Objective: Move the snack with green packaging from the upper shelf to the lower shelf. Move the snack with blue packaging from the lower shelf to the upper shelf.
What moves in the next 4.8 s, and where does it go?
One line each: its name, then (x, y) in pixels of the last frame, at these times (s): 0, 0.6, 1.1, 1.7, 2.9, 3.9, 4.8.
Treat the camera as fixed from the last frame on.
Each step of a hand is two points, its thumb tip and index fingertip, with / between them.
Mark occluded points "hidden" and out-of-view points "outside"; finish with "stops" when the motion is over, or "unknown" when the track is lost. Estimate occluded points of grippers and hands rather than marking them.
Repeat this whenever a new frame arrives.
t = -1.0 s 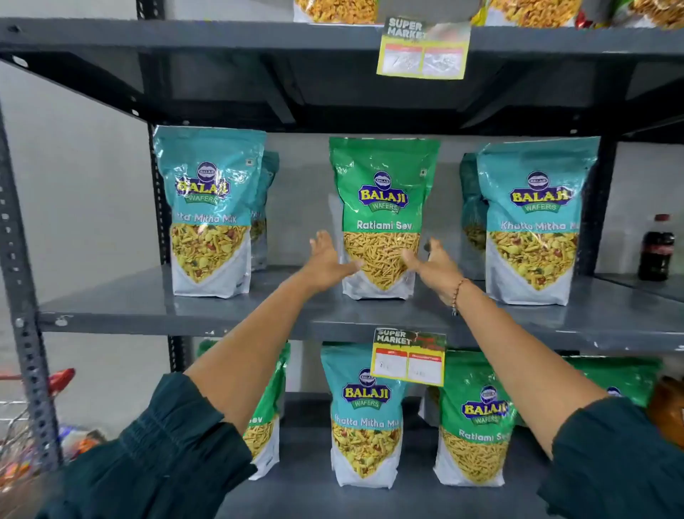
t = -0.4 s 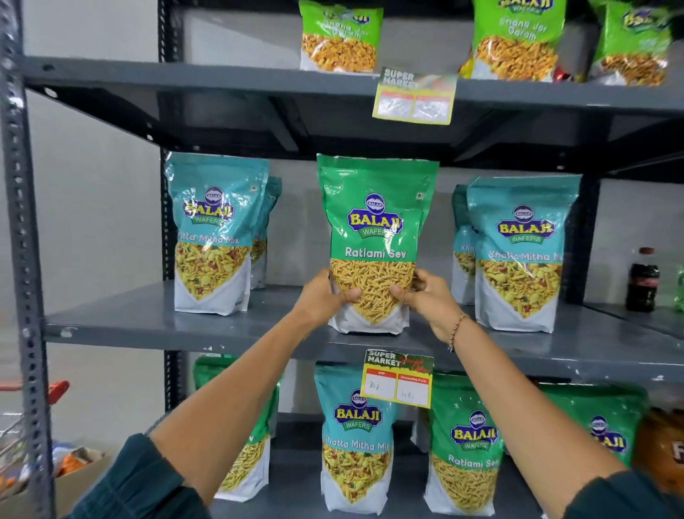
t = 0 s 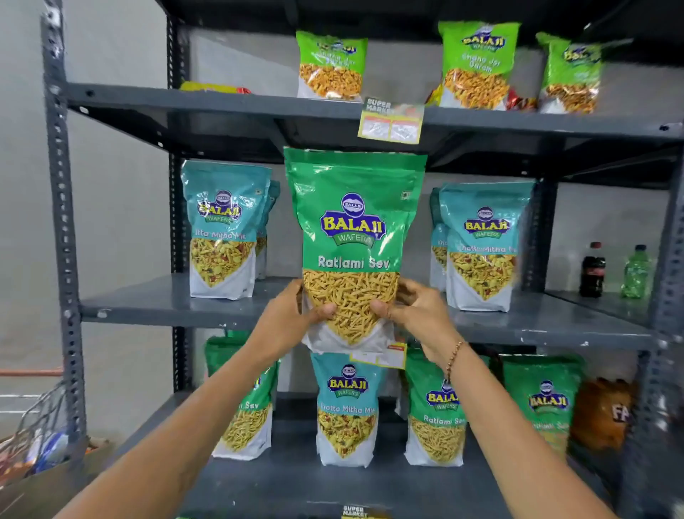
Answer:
green Balaji Ratlami Sev pouch: (352, 249) (287, 430) (256, 427) (246, 408) (253, 413) stops
blue Balaji Khatta Mitha Mix pouch: (347, 408) (347, 408) (347, 408) (347, 408) (347, 396) (363, 379) (366, 233)
left hand: (342, 304)/(324, 289) (270, 514)/(251, 462) (244, 491)/(230, 453) (234, 461)/(219, 432) (337, 443)/(323, 423) (339, 456)/(318, 437) (346, 283)/(341, 275)
right hand: (369, 307)/(380, 285) (301, 509)/(319, 457) (270, 483)/(284, 451) (256, 458)/(271, 433) (358, 444)/(370, 431) (377, 461)/(392, 434) (377, 287)/(389, 273)

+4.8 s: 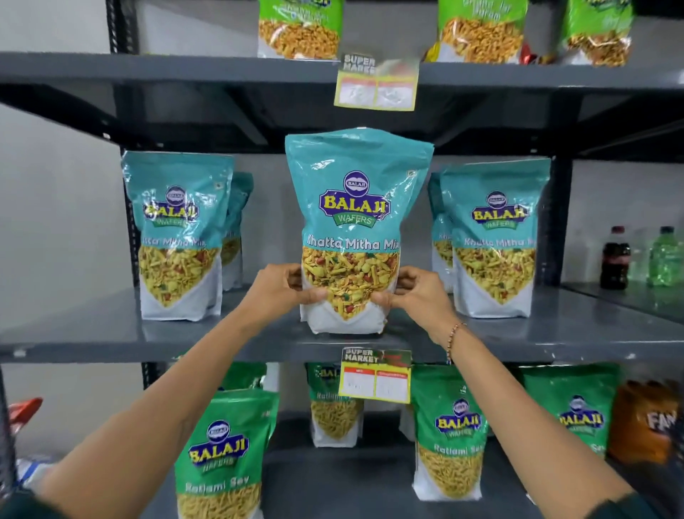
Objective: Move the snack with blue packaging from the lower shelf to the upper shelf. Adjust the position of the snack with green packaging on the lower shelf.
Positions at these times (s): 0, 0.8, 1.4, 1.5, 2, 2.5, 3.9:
green Balaji Ratlami Sev pouch: (221, 458) (221, 458) (221, 458) (221, 458) (221, 458) (223, 454) (336, 420)
blue Balaji Khatta Mitha Mix pouch: (353, 230) (351, 239) (352, 250) stops
left hand: (330, 296)/(324, 285) (337, 289)/(333, 281) (311, 272)/(317, 277) (306, 294)/(315, 299) (213, 492)/(196, 476) outside/(179, 495) (327, 487)/(310, 467)
right hand: (370, 298)/(384, 281) (367, 288)/(376, 276) (386, 283)/(386, 277) (371, 302)/(368, 296) (295, 505)/(293, 503) outside/(274, 475) (354, 476)/(358, 457)

